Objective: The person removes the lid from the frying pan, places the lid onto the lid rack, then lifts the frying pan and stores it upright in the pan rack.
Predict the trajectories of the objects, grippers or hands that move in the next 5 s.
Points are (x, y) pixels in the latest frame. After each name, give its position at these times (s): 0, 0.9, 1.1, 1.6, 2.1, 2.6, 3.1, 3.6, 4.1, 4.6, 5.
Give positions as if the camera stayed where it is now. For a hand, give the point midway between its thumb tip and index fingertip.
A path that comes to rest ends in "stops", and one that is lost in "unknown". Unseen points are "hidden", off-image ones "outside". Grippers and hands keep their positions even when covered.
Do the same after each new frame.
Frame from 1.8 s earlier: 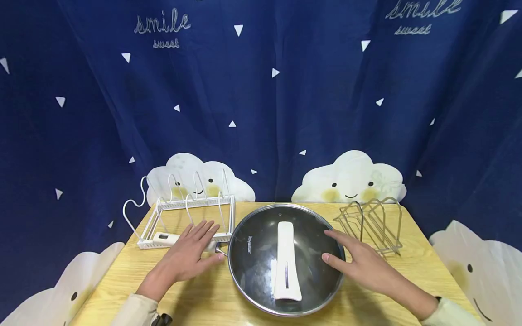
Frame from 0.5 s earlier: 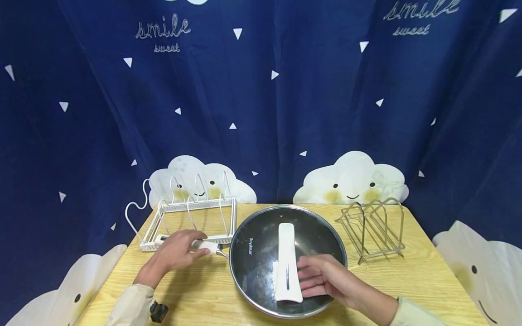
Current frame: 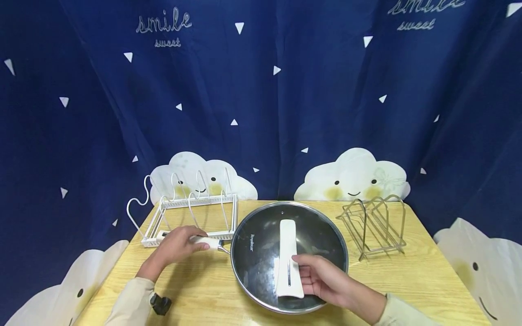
glass lid with white handle: (289, 257) (289, 257) (289, 257) (290, 256) (295, 253) (320, 230) (363, 198) (398, 182) (414, 177) (424, 170) (430, 164)
left hand: (211, 242) (211, 242) (211, 242) (211, 242) (211, 239) (213, 234) (230, 224) (257, 208) (282, 202) (301, 191) (320, 191)
right hand: (291, 263) (280, 260) (279, 260) (282, 261) (289, 261) (313, 246) (355, 221) (384, 214) (396, 209) (403, 205) (408, 199)

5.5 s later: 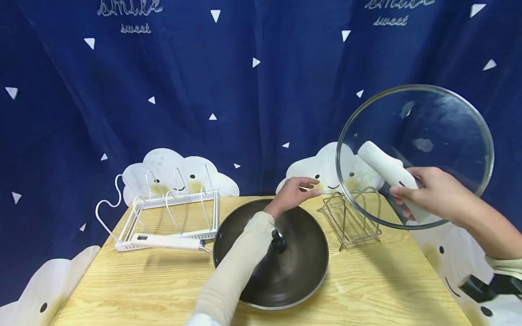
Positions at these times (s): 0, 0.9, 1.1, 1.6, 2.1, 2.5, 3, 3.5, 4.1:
glass lid with white handle: (414, 157) (402, 170) (398, 174) (388, 179) (380, 184) (377, 184) (373, 186) (368, 186) (366, 187)
left hand: (322, 187) (339, 191) stops
right hand: (392, 190) (384, 200) (381, 204) (375, 209) (369, 212) (367, 211) (364, 214) (360, 213) (356, 211)

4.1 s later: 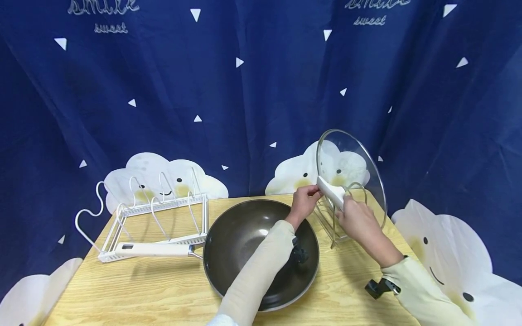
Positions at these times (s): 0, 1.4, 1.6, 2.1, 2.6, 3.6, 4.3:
left hand: (326, 190) (323, 193) (321, 193) (305, 195) (271, 196) (199, 229) (181, 247)
right hand: (343, 208) (337, 207) (337, 207) (329, 206) (315, 216) (312, 235) (315, 238)

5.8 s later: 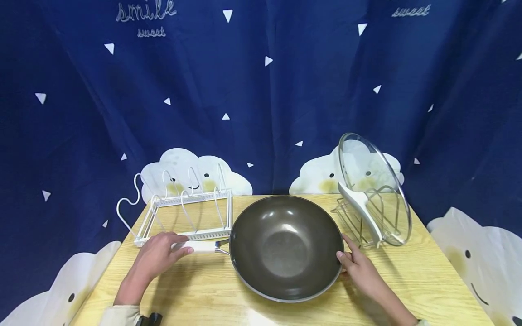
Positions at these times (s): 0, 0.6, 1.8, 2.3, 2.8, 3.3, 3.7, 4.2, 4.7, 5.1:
frying pan with white handle: (286, 248) (287, 239) (286, 224) (286, 222) (285, 220) (283, 219) stops
left hand: (193, 244) (198, 252) (209, 265) (213, 270) (216, 273) (222, 282) (227, 290) (235, 296) (263, 305) (274, 309)
right hand: (342, 243) (341, 226) (332, 200) (330, 198) (327, 194) (323, 191) (318, 188) (314, 185) (307, 181) (302, 180)

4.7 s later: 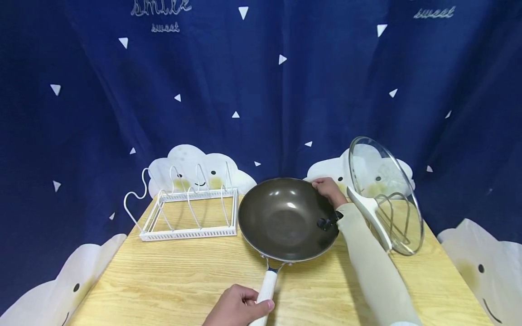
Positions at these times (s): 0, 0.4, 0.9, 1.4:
left hand: (267, 308) (278, 313) (283, 312) (286, 317)

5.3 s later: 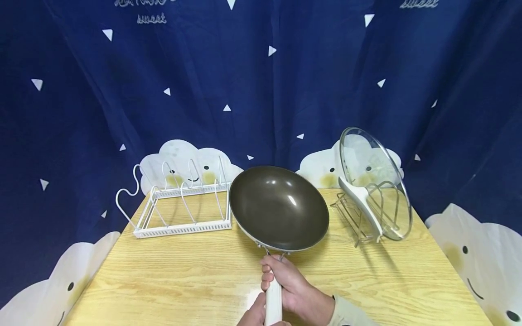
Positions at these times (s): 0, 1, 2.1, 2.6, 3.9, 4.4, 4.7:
frying pan with white handle: (279, 209) (265, 189) (244, 151) (231, 132) (193, 114) (188, 115) (190, 119)
right hand: (266, 260) (251, 247) (226, 221) (217, 210) (196, 207) stops

